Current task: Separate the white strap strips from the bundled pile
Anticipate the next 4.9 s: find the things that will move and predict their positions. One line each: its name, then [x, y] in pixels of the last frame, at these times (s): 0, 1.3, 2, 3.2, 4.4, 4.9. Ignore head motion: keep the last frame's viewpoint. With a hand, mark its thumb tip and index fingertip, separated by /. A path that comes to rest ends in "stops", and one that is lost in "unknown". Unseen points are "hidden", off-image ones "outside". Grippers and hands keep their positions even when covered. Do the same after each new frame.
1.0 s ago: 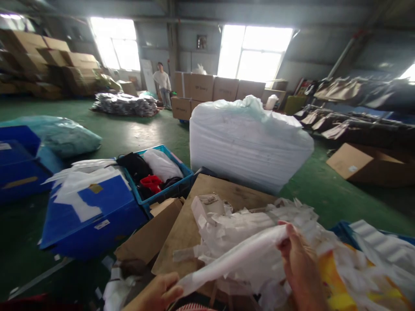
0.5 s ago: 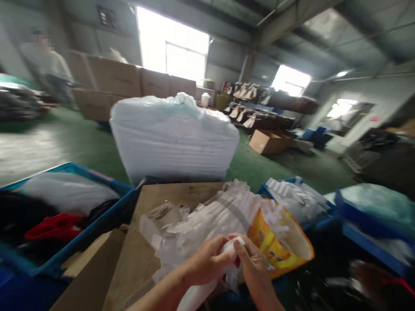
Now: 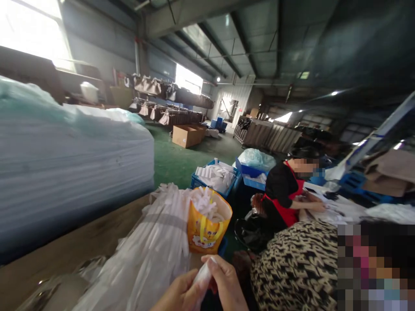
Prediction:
white sleeved strap strip: [202, 281] [219, 246] [212, 252] [212, 259] [140, 303] [114, 303]
left hand: [210, 275]/[211, 294] [224, 242]/[218, 254] [211, 255]/[205, 268] [216, 257]/[208, 271] [157, 268]/[160, 278] [137, 256]/[138, 268]
right hand: [210, 258]/[200, 263] [238, 221]/[236, 222] [236, 234]/[228, 223] [231, 250]/[228, 257] [214, 276]/[212, 287] unknown

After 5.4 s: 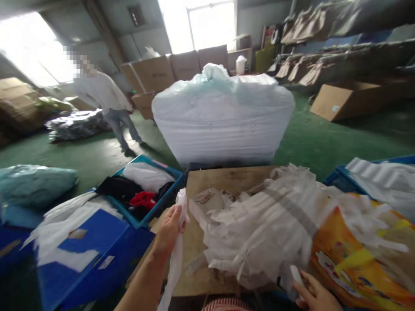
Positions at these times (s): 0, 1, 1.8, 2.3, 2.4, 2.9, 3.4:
white sleeved strap strip: [176, 251] outside outside [314, 306] [307, 297] [307, 260] [330, 250]
left hand: [182, 205]/[188, 206] [206, 309]/[212, 307] [345, 292]/[345, 303] [356, 262]/[354, 268] [360, 274]/[342, 261] [378, 249]/[363, 247] outside
right hand: [294, 280]/[292, 273] [216, 288]/[216, 288] outside/[317, 282] [349, 267]/[332, 264] [359, 258]/[343, 257] [393, 198]/[378, 197] outside

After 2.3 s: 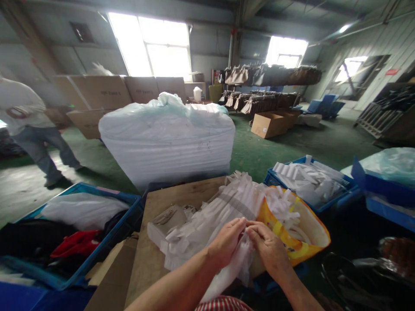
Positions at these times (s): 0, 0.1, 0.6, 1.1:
white sleeved strap strip: [233, 263] [231, 260] [225, 231] [239, 220]
left hand: [249, 221]/[254, 228] [251, 228]/[250, 227] [251, 208]/[249, 210] [274, 192]/[275, 193]
right hand: [250, 228]/[245, 231] [254, 220]/[250, 224] [255, 179]/[254, 180] [291, 166]/[290, 166]

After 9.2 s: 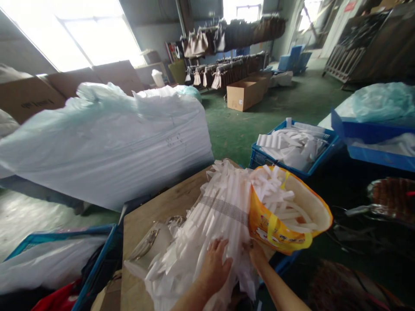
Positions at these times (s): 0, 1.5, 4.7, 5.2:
left hand: [228, 260]/[228, 241] outside unknown

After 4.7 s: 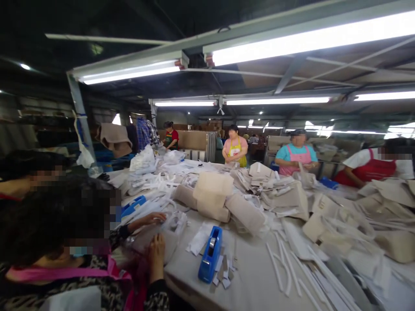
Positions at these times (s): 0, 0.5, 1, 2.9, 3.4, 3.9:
right hand: [135, 235]/[127, 243] [100, 299]/[108, 281] unknown

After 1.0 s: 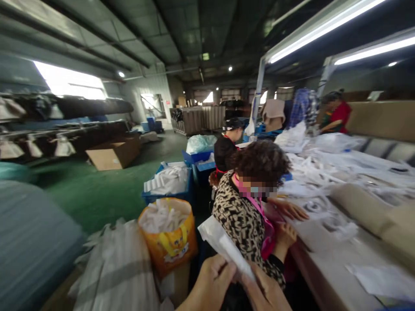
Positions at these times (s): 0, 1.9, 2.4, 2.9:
white sleeved strap strip: [227, 248] [188, 273] [195, 273] [197, 272]
left hand: [239, 264]/[242, 280] [185, 265]/[200, 273] [197, 269]/[212, 276] [203, 278]/[218, 282]

